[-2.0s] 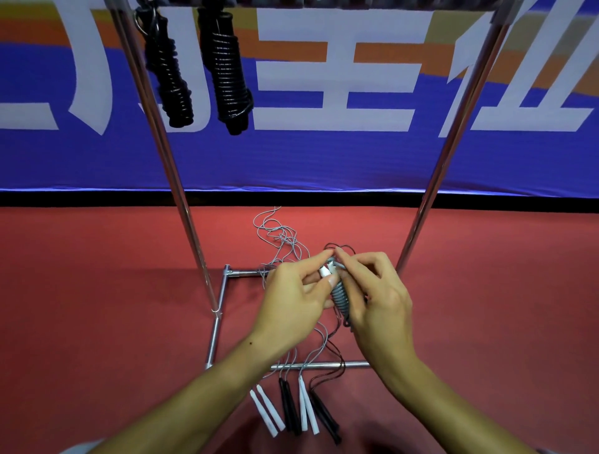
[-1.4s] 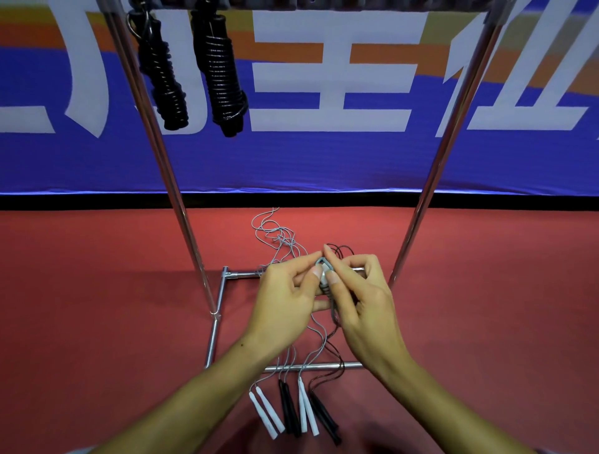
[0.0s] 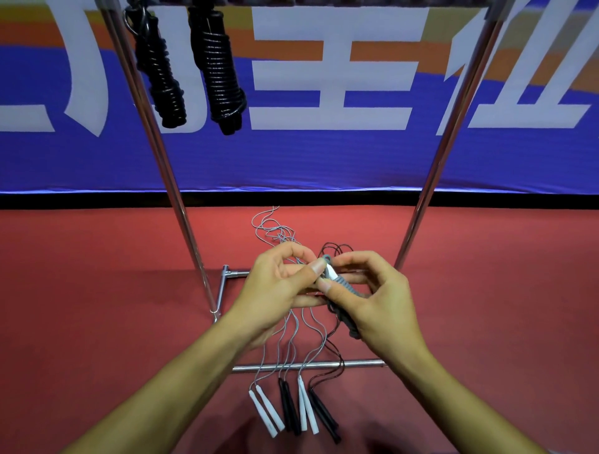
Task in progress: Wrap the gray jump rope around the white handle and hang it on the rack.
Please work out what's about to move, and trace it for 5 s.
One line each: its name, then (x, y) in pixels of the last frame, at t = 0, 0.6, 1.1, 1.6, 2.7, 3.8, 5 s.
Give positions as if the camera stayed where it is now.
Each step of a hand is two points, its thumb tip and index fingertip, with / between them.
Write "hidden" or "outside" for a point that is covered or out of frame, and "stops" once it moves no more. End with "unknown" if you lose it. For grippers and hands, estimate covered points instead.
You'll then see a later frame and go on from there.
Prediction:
gray jump rope with white handles: (343, 292) (334, 316) (336, 314) (340, 314) (348, 322) (318, 325) (321, 289)
left hand: (321, 264)/(316, 267) (317, 267)/(310, 267) (316, 271)/(311, 270) (327, 266)/(317, 269) (336, 280)/(327, 273) (324, 287)/(325, 281) (350, 284)/(336, 253)
right hand: (322, 284)/(337, 265) (322, 281)/(315, 265) (325, 282)/(323, 269) (330, 281)/(327, 273) (339, 272)/(329, 278) (333, 275)/(333, 278) (363, 239)/(354, 241)

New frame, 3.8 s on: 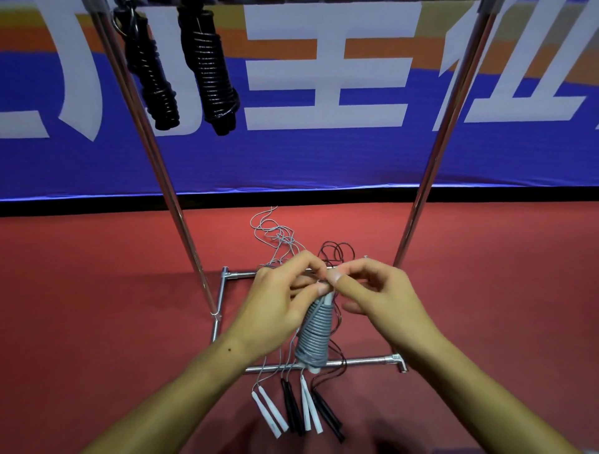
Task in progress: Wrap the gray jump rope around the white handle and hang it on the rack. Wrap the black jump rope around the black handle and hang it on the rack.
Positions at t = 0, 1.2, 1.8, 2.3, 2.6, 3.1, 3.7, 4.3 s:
gray jump rope with white handles: (317, 325) (316, 290) (304, 265) (293, 125) (276, 77) (280, 84) (274, 79) (274, 79)
left hand: (323, 286)/(324, 280) (349, 282)/(334, 252) (315, 205)/(313, 195) (279, 6)/(278, 3) outside (258, 7)/outside (278, 212)/(294, 208) (317, 365)/(324, 371)
right hand: (331, 274)/(331, 277) (361, 237)/(352, 239) (332, 193)/(329, 195) outside outside outside/(282, 1) (353, 185)/(356, 190) (347, 352)/(346, 350)

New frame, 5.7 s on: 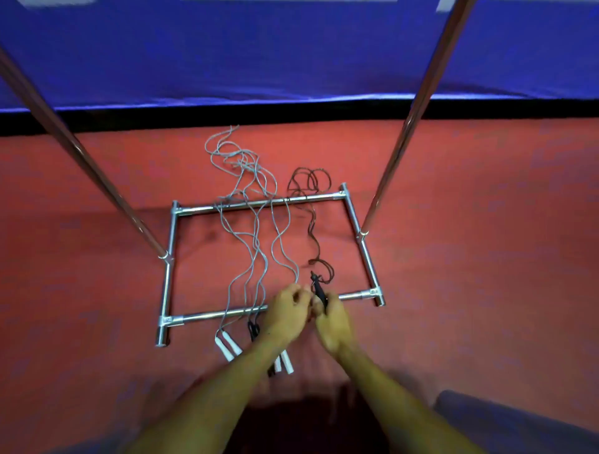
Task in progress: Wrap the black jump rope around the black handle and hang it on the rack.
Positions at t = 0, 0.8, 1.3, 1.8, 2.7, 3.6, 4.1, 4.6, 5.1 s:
black jump rope with black handles: (320, 293) hidden (287, 202) (338, 277) (369, 183) (351, 128) (469, 188) (290, 155) (476, 134)
left hand: (309, 288)/(310, 302) (302, 192)/(300, 230) (263, 203)/(265, 167) (204, 186)/(214, 208) (195, 243)/(167, 252) (261, 220)/(223, 249) (157, 141)/(161, 203) (252, 135)/(243, 217) (162, 239)/(131, 273)
right hand: (315, 300)/(314, 298) (524, 17)/(465, 9) (267, 181)/(242, 184) (319, 252)/(297, 242) (360, 171)/(358, 163) (307, 148)/(303, 181) (393, 160)/(384, 154) (262, 186)/(258, 207) (422, 115)/(400, 138)

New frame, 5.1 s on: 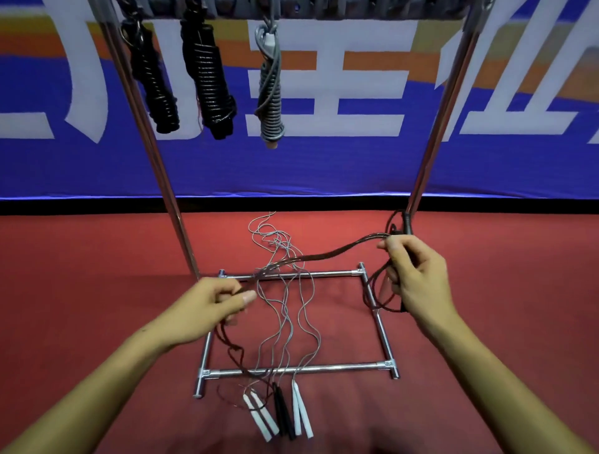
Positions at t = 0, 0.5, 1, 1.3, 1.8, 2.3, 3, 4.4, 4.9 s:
black jump rope with black handles: (405, 257) (312, 274) (394, 259) (403, 285) (315, 269) (430, 267) (340, 288) (308, 249) (299, 254)
left hand: (255, 296)/(236, 314) (295, 256)/(278, 295) (261, 321)/(239, 327) (256, 271)/(244, 308) (301, 252)/(285, 288) (270, 311)/(251, 331) (278, 267)/(255, 293) (275, 246)/(279, 241) (272, 253)/(276, 247)
right hand: (390, 241)/(380, 251) (287, 296)/(289, 293) (376, 243)/(372, 262) (373, 272)/(369, 277) (294, 285)/(303, 300) (415, 239)/(408, 257) (330, 280)/(319, 272) (275, 307)/(285, 271) (293, 288)/(297, 279)

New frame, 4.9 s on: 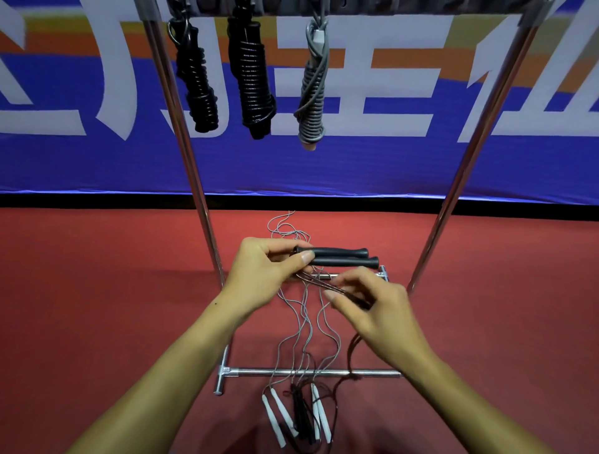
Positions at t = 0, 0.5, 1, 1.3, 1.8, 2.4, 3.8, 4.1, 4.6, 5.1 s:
black jump rope with black handles: (335, 258) (362, 311) (389, 313) (368, 279) (369, 282) (370, 282) (352, 245) (389, 251) (370, 274) (401, 343)
left hand: (306, 257)/(310, 250) (343, 297)/(349, 291) (340, 290)/(351, 284) (329, 269)/(333, 265) (339, 283)/(340, 270) (341, 283)/(347, 261) (330, 253)/(332, 229) (351, 259)/(356, 236) (355, 273)/(358, 253) (363, 319)/(374, 306)
right hand: (328, 294)/(333, 285) (364, 303)/(364, 292) (371, 285)/(357, 282) (355, 274)/(334, 270) (360, 266)/(343, 271) (356, 264)/(346, 286) (365, 273)/(358, 291) (378, 294)/(368, 305) (379, 300)/(394, 305) (394, 322)/(396, 320)

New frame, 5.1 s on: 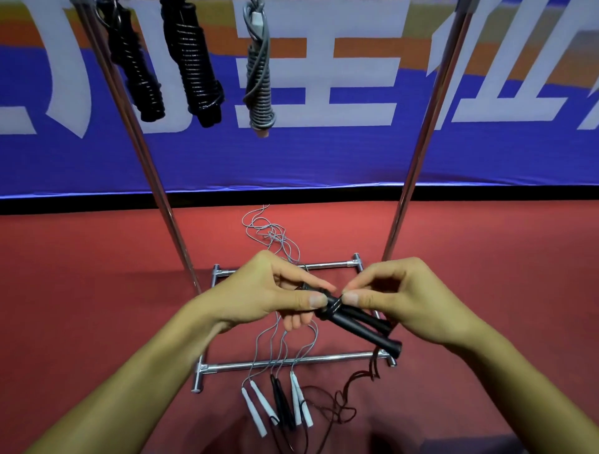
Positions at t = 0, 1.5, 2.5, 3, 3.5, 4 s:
black jump rope with black handles: (354, 318) (340, 258) (339, 259) (316, 236) (324, 248) (321, 262)
left hand: (319, 299)/(330, 287) (311, 259)/(318, 239) (313, 263)/(326, 251) (291, 241)/(298, 228) (302, 254)/(309, 237) (302, 262)/(314, 251)
right hand: (346, 299)/(348, 298) (325, 257)/(330, 294) (327, 256)/(318, 288) (320, 273)/(324, 276) (329, 288)/(337, 275) (334, 272)/(336, 266)

